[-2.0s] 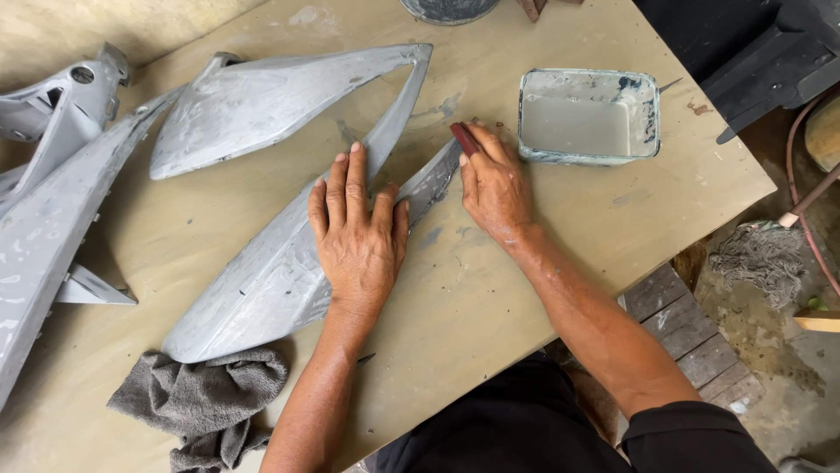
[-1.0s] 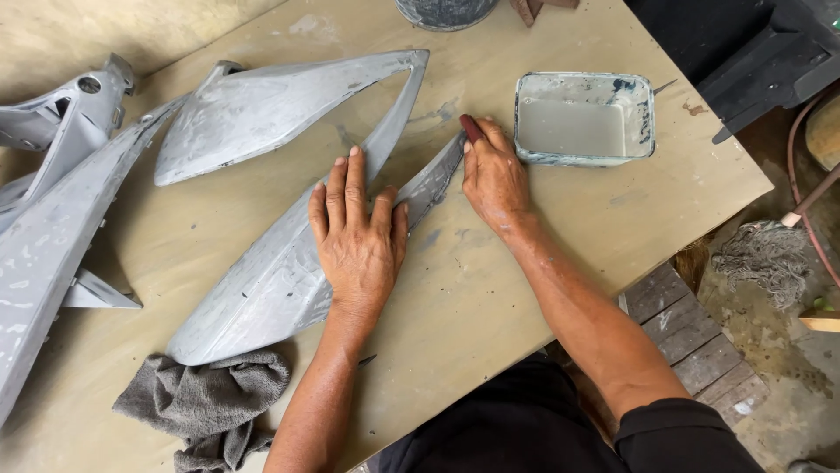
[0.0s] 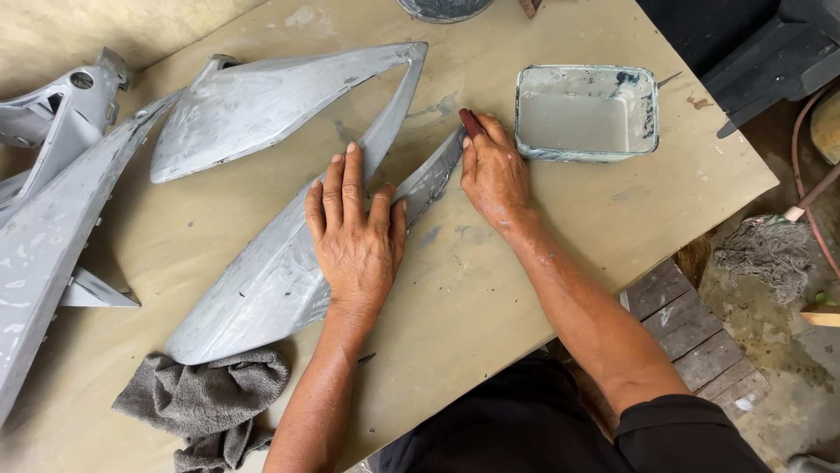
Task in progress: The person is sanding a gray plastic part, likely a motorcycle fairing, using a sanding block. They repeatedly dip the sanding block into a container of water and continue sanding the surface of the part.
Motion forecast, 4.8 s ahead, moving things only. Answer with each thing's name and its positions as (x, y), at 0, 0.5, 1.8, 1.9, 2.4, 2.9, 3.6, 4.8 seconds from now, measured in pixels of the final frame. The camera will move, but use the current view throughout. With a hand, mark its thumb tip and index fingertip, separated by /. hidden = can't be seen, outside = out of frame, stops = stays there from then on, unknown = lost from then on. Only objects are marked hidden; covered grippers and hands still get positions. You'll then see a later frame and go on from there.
dark red sanding block: (471, 124) (474, 121) (464, 131) (456, 142) (458, 137) (451, 143) (473, 122) (459, 136)
right hand: (469, 144)/(467, 127) (470, 142)/(471, 124) (461, 151)/(458, 135) (456, 158)/(451, 142) (457, 158)/(452, 141) (453, 159)/(447, 140) (468, 143)/(468, 121) (456, 158)/(454, 139)

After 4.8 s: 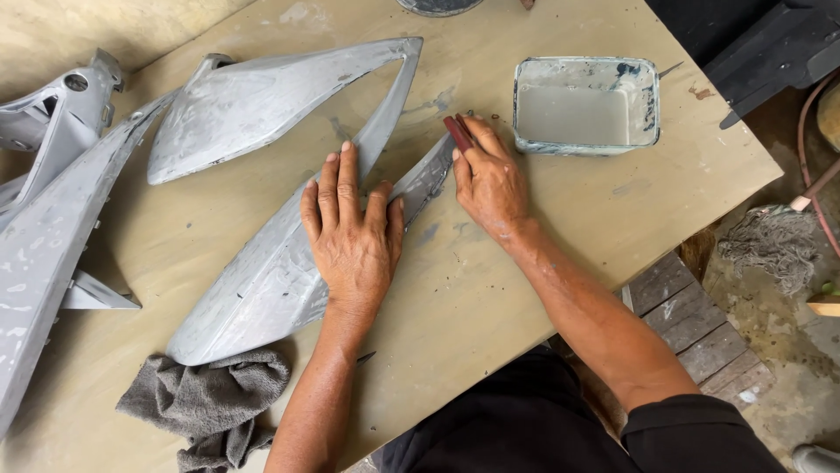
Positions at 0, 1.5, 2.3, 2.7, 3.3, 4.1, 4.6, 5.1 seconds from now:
dark red sanding block: (458, 133) (438, 153) (443, 146) (458, 125) (467, 116) (464, 123) (467, 124) (456, 136)
right hand: (455, 155)/(453, 136) (435, 177)/(432, 155) (438, 168)/(437, 146) (455, 144)/(458, 124) (460, 135)/(461, 117) (461, 139)/(464, 123) (462, 142)/(462, 126) (459, 152)/(457, 134)

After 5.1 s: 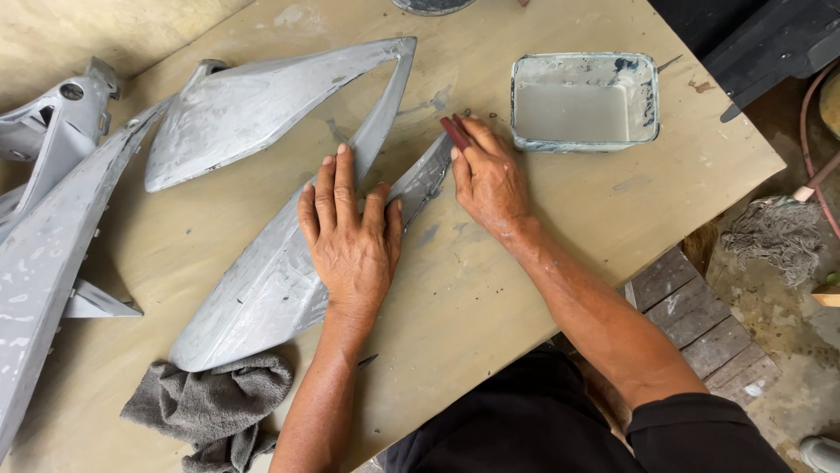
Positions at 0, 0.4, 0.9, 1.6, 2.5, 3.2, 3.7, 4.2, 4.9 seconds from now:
dark red sanding block: (454, 133) (461, 125) (462, 120) (464, 119) (424, 179) (426, 179) (430, 175) (392, 218) (379, 243)
left hand: (393, 193)/(381, 186) (396, 192)/(382, 186) (394, 193)/(381, 187) (395, 194)/(382, 188) (394, 196)/(381, 190) (395, 199)/(381, 192) (340, 203)/(327, 178) (316, 208)/(297, 186) (315, 209)/(295, 189)
right hand: (457, 148)/(455, 130) (460, 143)/(459, 125) (459, 141)/(458, 123) (461, 141)/(462, 123) (429, 193)/(422, 171) (425, 197)/(419, 175) (429, 193)/(420, 164) (393, 233)/(381, 206) (384, 252)/(370, 229)

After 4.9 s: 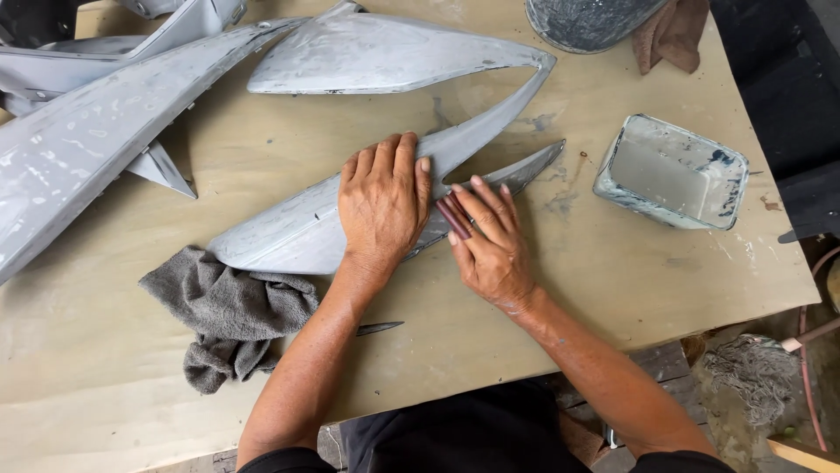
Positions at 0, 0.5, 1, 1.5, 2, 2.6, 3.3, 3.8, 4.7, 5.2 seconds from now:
dark red sanding block: (454, 215) (451, 197) (489, 161) (469, 201) (472, 200) (483, 191) (639, 159) (610, 151) (539, 133) (448, 162)
left hand: (424, 159)/(410, 134) (426, 160)/(412, 136) (426, 158)/(413, 135) (428, 158)/(414, 135) (439, 166)/(413, 135) (451, 177)/(420, 136) (493, 186)/(481, 143) (662, 190)/(635, 184) (439, 168)/(436, 145) (386, 161)/(368, 141)
right hand: (455, 225)/(450, 200) (450, 210)/(447, 186) (480, 185)/(477, 162) (464, 216)/(460, 195) (472, 213)/(468, 190) (486, 200)/(480, 182) (642, 169)/(648, 175) (643, 180)/(632, 165) (534, 151)/(526, 140) (448, 180)/(442, 148)

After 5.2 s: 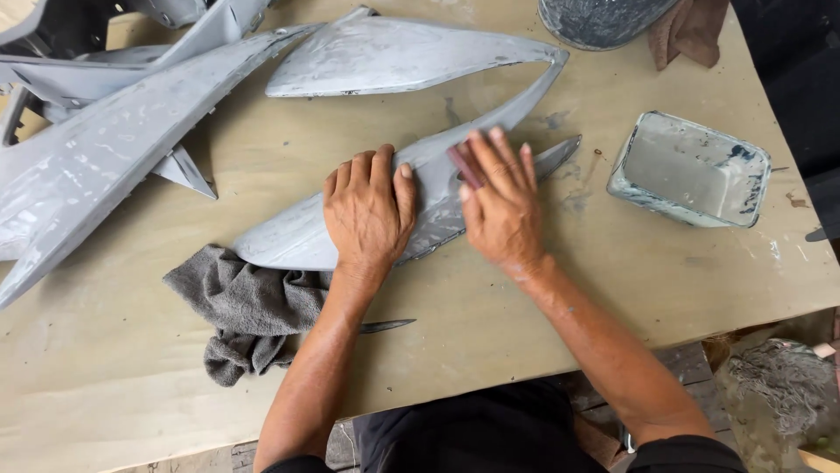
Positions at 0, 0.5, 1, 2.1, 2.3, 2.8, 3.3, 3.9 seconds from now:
dark red sanding block: (466, 166) (472, 167) (464, 171) (506, 127) (494, 138) (500, 131) (500, 131) (489, 141)
left hand: (406, 165)/(390, 146) (411, 168)/(396, 147) (409, 167)/(400, 143) (465, 154)/(434, 125) (461, 153)/(432, 125) (444, 145)/(431, 124) (440, 146)/(431, 124) (437, 150)/(429, 127)
right hand: (466, 183)/(461, 152) (466, 187)/(461, 152) (471, 183)/(463, 151) (501, 144)/(500, 116) (491, 154)/(492, 122) (496, 147)/(497, 119) (493, 151)/(494, 121) (487, 156)/(487, 126)

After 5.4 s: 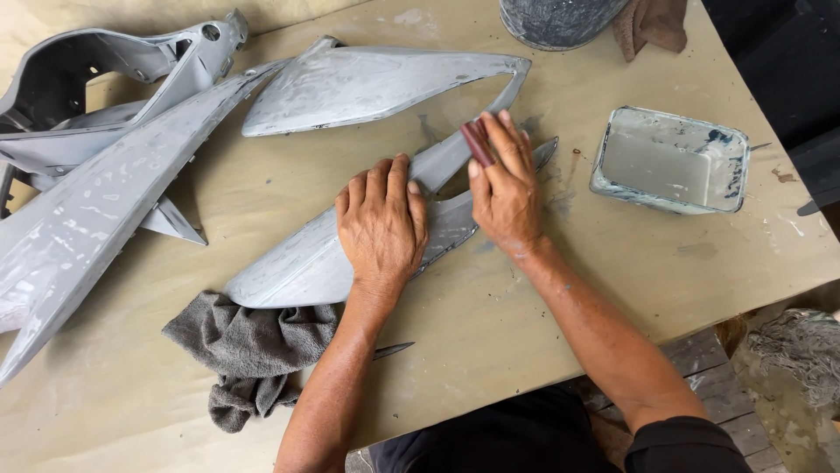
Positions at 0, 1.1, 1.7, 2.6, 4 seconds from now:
dark red sanding block: (476, 143) (447, 184) (489, 130) (502, 121) (517, 98)
right hand: (472, 163)/(468, 132) (451, 194)/(443, 163) (484, 154)/(481, 121) (494, 146)/(491, 118) (513, 117)/(513, 89)

